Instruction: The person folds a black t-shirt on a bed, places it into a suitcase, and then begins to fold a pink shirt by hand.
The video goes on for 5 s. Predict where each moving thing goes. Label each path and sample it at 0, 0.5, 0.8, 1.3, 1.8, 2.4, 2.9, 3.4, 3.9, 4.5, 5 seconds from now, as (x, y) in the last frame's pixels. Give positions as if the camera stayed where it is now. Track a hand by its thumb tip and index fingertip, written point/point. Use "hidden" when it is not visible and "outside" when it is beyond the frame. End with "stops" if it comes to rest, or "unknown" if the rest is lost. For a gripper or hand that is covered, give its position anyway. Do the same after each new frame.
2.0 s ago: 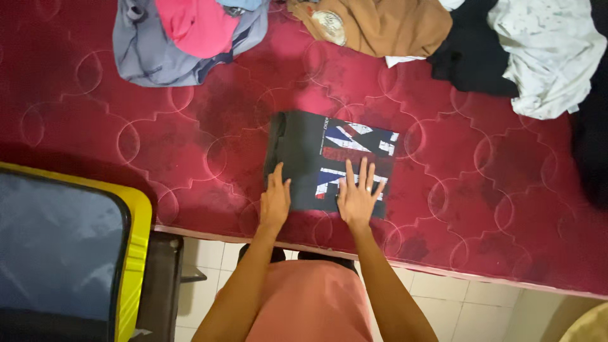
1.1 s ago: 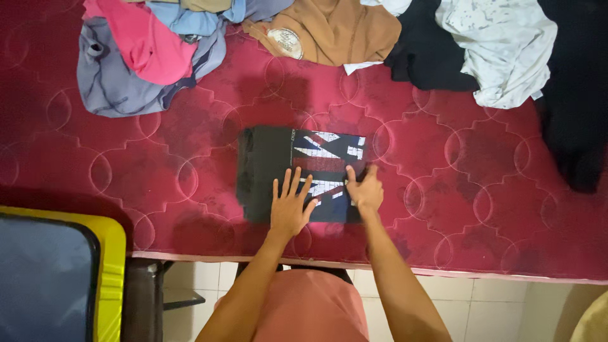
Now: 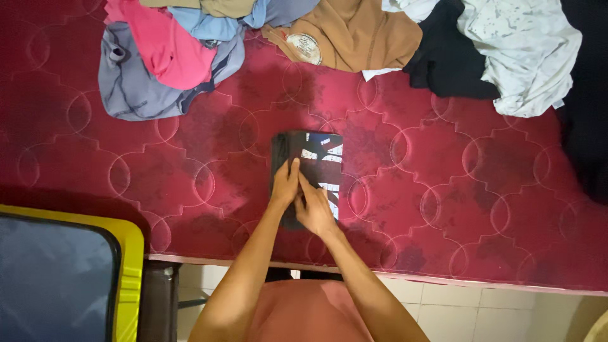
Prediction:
black printed t-shirt: (307, 179) (301, 178) (300, 175) (304, 172) (333, 158) (324, 186) stops
left hand: (296, 161)/(299, 161) (283, 170)/(267, 166) (274, 173)/(261, 169) (330, 178)/(295, 163) (324, 159)/(328, 154) (280, 197)/(271, 187) (277, 177)/(281, 190) (281, 179)/(277, 177) (286, 180)/(276, 169) (296, 183)/(279, 179) (278, 181)/(276, 179)
right hand: (298, 199)/(298, 169) (300, 190)/(311, 167) (303, 189)/(332, 162) (316, 206)/(315, 189) (378, 192)/(364, 194) (364, 201)/(365, 197) (368, 182)/(375, 183) (380, 177)/(379, 180) (368, 189)/(365, 193) (361, 192)/(362, 195) (361, 195)/(358, 201)

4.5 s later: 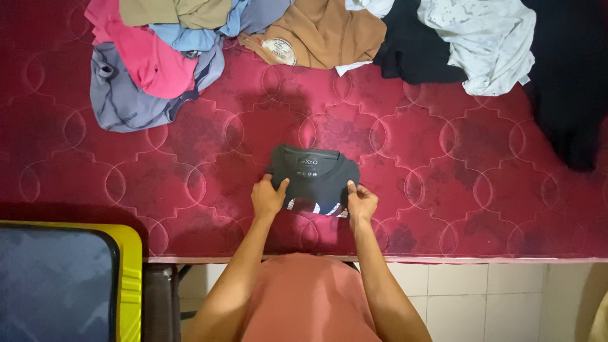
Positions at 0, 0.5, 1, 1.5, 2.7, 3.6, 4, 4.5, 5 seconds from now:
black printed t-shirt: (313, 181) (311, 181) (310, 184) (297, 204) (114, 318) (53, 314) (50, 310) (41, 314) (35, 320)
left hand: (286, 180)/(270, 178) (270, 180)/(268, 179) (275, 185)/(266, 196) (255, 220)/(259, 211) outside outside outside outside outside
right hand: (350, 183)/(351, 187) (350, 186)/(348, 193) (335, 194)/(333, 194) (324, 225)/(324, 207) outside outside outside outside outside

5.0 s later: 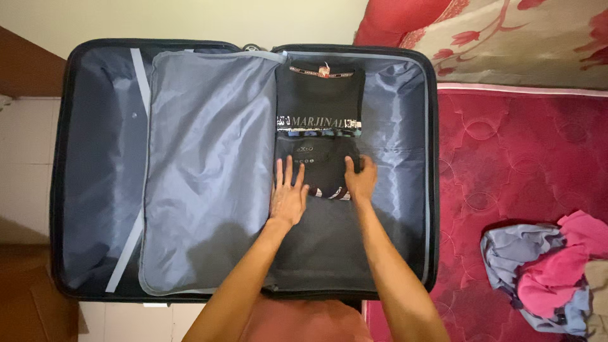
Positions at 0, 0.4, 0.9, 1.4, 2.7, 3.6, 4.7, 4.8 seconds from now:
black printed t-shirt: (318, 167) (316, 167) (321, 169) (320, 175) (386, 209) stops
pink shirt: (558, 266) (558, 266) (558, 266) (558, 266) (558, 266) (530, 288) outside outside
left hand: (306, 184)/(301, 160) (317, 205)/(301, 169) (292, 204)/(305, 170) (310, 215)/(315, 188) outside outside outside outside
right hand: (349, 159)/(359, 158) (354, 158)/(359, 159) (351, 191)/(357, 176) (391, 225)/(393, 219) outside outside outside outside

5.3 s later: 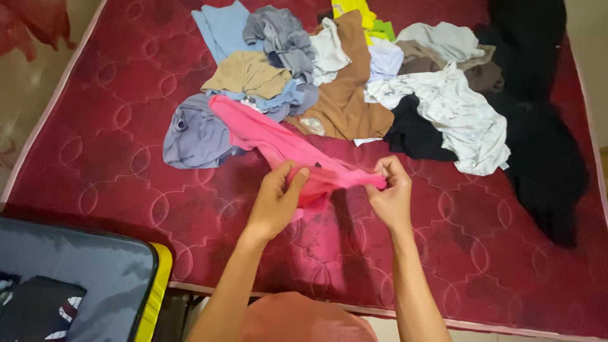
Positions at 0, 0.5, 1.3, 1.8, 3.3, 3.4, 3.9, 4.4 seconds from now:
pink shirt: (290, 157) (309, 174) (335, 225) (334, 233) (333, 237) (334, 240) (329, 236) (330, 236)
left hand: (306, 170)/(314, 171) (376, 209)/(383, 210) (365, 266)/(362, 222) (370, 235)/(375, 229) (349, 227)/(358, 223) (353, 232)/(358, 226) (335, 224)/(340, 219) (346, 235)/(340, 223)
right hand: (365, 177)/(374, 174) (383, 238)/(391, 213) (398, 229)/(403, 219) (391, 234)/(398, 244) (360, 244)/(356, 236) (369, 239)/(361, 232) (353, 254)/(348, 240) (360, 239)/(353, 236)

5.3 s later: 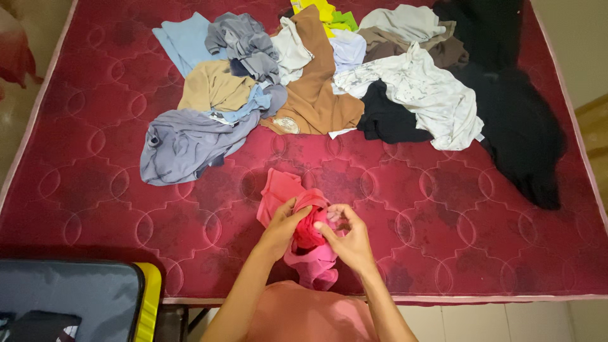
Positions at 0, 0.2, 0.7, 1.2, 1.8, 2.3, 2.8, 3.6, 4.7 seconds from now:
left hand: (307, 208)/(310, 198) (312, 207)/(317, 198) (296, 224)/(290, 202) (260, 206)/(257, 198) (291, 214)/(295, 194) (299, 217)/(306, 206) (286, 217)/(288, 195) (292, 217)/(296, 199) (313, 231)/(313, 222)
right hand: (321, 225)/(328, 219) (318, 221)/(326, 231) (389, 191)/(389, 192) (421, 192)/(424, 195) (330, 219)/(332, 214) (329, 219)/(323, 207) (330, 230)/(318, 211) (317, 232)/(317, 218) (334, 232)/(322, 225)

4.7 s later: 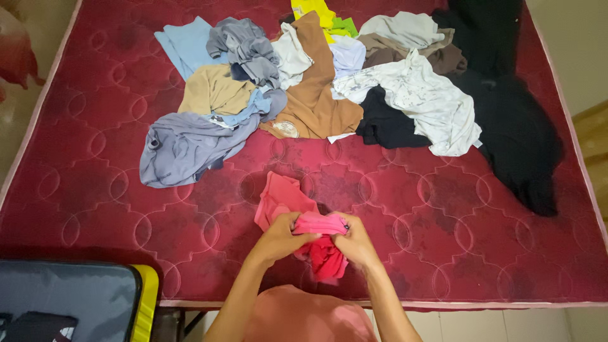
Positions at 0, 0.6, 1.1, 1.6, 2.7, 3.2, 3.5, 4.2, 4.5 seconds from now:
pink shirt: (306, 226) (315, 224) (324, 226) (336, 230) (323, 221) (338, 222) (346, 230) (313, 236) (316, 233)
left hand: (312, 233)/(313, 224) (313, 219)/(320, 213) (317, 225)/(320, 215) (338, 233)/(336, 226) (306, 204)/(320, 202) (324, 215)/(329, 212) (316, 219)/(314, 201) (309, 211)/(314, 200) (314, 211)/(313, 199)
right hand: (333, 234)/(322, 227) (343, 227)/(331, 215) (348, 228)/(341, 222) (363, 212)/(355, 202) (359, 214)/(362, 222) (391, 191)/(389, 199) (408, 187)/(406, 198) (330, 218)/(329, 204) (344, 206)/(337, 202)

